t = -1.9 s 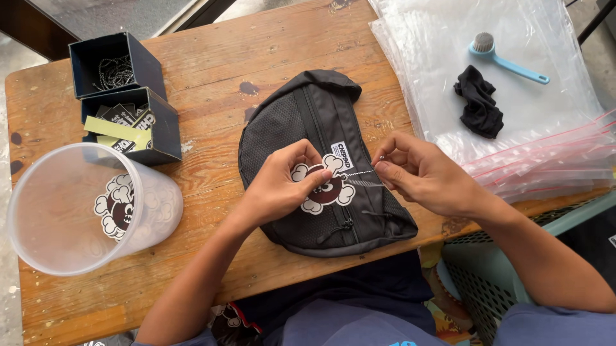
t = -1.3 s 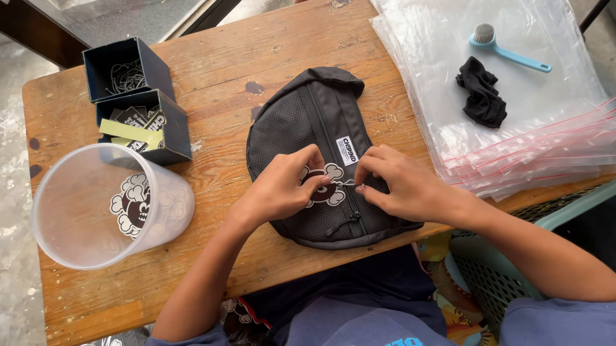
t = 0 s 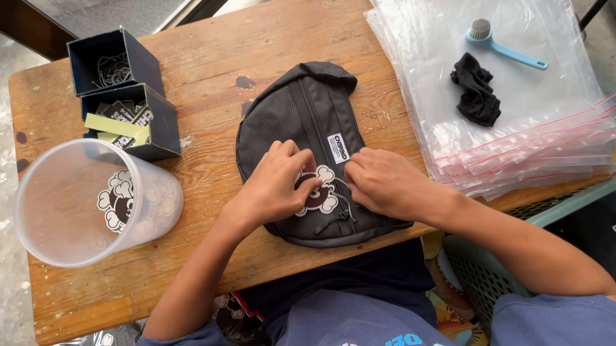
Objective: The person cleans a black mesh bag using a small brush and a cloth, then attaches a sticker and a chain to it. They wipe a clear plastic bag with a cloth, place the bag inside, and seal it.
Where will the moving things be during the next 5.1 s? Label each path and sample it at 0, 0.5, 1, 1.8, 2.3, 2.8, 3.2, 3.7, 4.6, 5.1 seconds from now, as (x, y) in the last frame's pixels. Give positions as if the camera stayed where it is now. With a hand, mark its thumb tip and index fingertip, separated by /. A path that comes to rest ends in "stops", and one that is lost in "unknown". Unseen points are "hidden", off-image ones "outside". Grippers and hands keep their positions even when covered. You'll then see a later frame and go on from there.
skull and crossbones sticker tag with chain: (314, 190) (339, 193) (327, 192) (316, 179) (315, 179) (314, 180) (314, 180) (312, 181) (338, 196) (337, 188)
left hand: (317, 182)/(312, 175) (360, 200)/(360, 188) (376, 180)/(381, 176) (380, 181)/(384, 180) (379, 184)/(383, 184) (391, 185)/(389, 181) (388, 183)/(387, 181) (386, 181)/(383, 182) (361, 151)/(372, 145) (341, 191)/(339, 184)
right hand: (349, 186)/(358, 183) (376, 194)/(384, 191) (384, 209)/(387, 204) (402, 166)/(398, 143) (400, 167)/(394, 149) (395, 168)/(393, 159) (395, 172)/(398, 161) (394, 187)/(403, 188) (392, 187)/(394, 187) (389, 177)/(388, 177)

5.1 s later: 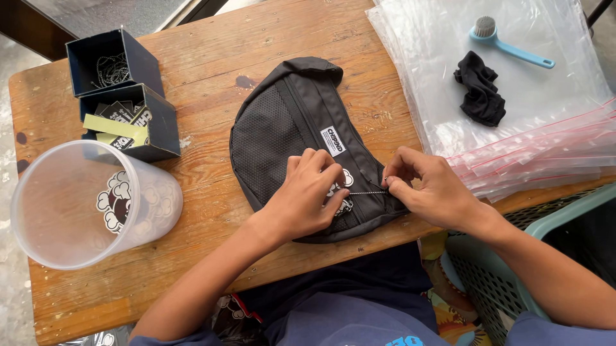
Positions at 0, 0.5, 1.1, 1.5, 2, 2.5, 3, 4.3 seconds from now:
skull and crossbones sticker tag with chain: (335, 190) (345, 170) (345, 174) stops
left hand: (339, 194)/(337, 186) (363, 179)/(364, 175) (371, 177)/(373, 174) (371, 174)/(372, 165) (367, 175)/(366, 164) (368, 181)/(365, 167) (366, 171)/(376, 169) (367, 170)/(368, 174)
right hand: (388, 180)/(387, 180) (386, 171)/(383, 169) (384, 169)/(377, 163) (378, 169)/(375, 160) (375, 177)/(369, 172) (375, 175)/(375, 177) (376, 170)/(379, 173) (374, 172)/(380, 181)

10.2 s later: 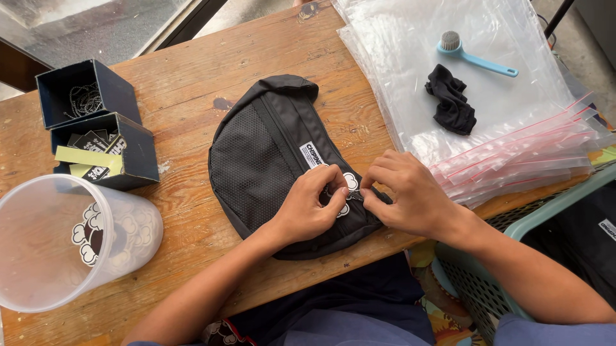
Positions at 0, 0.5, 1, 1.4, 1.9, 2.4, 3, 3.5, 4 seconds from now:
black mesh bag: (281, 165) (281, 165) (281, 165) (280, 171) (462, 187) outside (547, 290) stops
skull and crossbones sticker tag with chain: (334, 193) (329, 197) (314, 197) (304, 199) (375, 199) (605, 300) (522, 267) stops
black cloth: (450, 100) (450, 100) (450, 100) (450, 100) (450, 100) (450, 100) (450, 100) (447, 105) (485, 67)
left hand: (348, 189)/(344, 195) (338, 212)/(335, 187) (339, 304)/(343, 290) (305, 277)/(310, 276) (325, 226)/(306, 230) outside (462, 169)/(472, 154) (435, 165)/(455, 151) (447, 168)/(466, 156)
right hand: (362, 188)/(369, 193) (365, 172)/(369, 174) (305, 133)/(312, 115) (261, 110)/(269, 85) (574, 177)/outside outside (598, 187)/(602, 166) (455, 107)/(452, 91) (475, 77)/(490, 67)

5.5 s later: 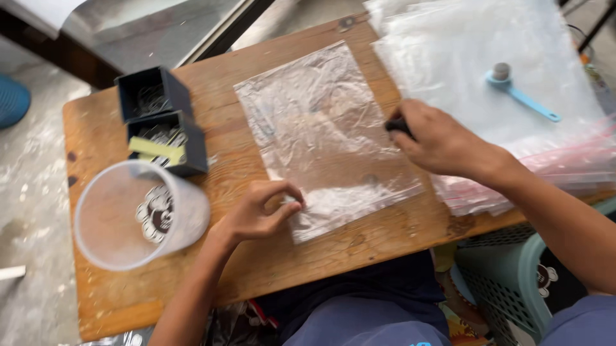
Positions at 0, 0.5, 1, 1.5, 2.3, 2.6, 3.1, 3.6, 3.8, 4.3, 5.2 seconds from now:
black cloth: (397, 126) (270, 146) (280, 212) (249, 122) (278, 175) (299, 59) (289, 189) (352, 61) (286, 162) (395, 98) (350, 158)
clear plastic zip bag: (327, 139) (314, 145) stops
left hand: (299, 198)/(300, 200) (264, 179)/(262, 154) (258, 192)/(265, 155) (278, 216)/(253, 152) (297, 228)/(261, 155) (296, 228)/(268, 159) (296, 230)/(269, 160) (298, 228)/(271, 162) (298, 234)/(277, 166) (299, 239)/(279, 169) (269, 199)/(270, 162)
right hand: (395, 137)/(396, 122) (285, 164)/(272, 152) (303, 213)/(277, 211) (260, 142)/(250, 137) (287, 191)/(275, 182) (301, 74)/(309, 71) (291, 207)/(278, 198) (346, 77)/(351, 73) (287, 176)/(284, 166) (390, 128)/(383, 115) (358, 159)/(345, 143)

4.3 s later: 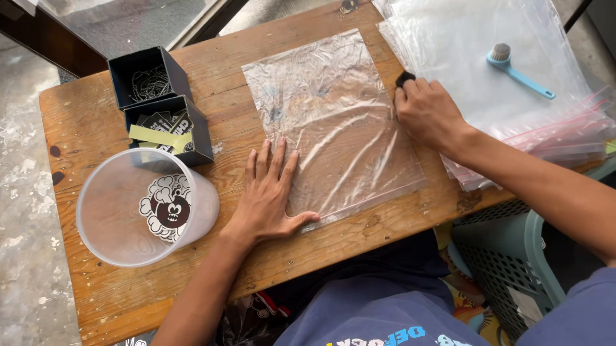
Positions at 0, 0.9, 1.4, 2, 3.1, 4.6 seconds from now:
black cloth: (405, 81) (369, 141) (282, 175) (279, 153) (321, 65) (457, 136)
left hand: (322, 225)/(296, 154) (292, 184)/(289, 147) (281, 176)/(261, 135) (312, 207)/(263, 138) (317, 212)/(290, 148) (309, 179)/(307, 176)
right hand: (401, 111)/(394, 98) (377, 141)/(363, 125) (294, 195)/(286, 190) (287, 163)/(273, 156) (325, 79)/(324, 71) (464, 136)/(459, 114)

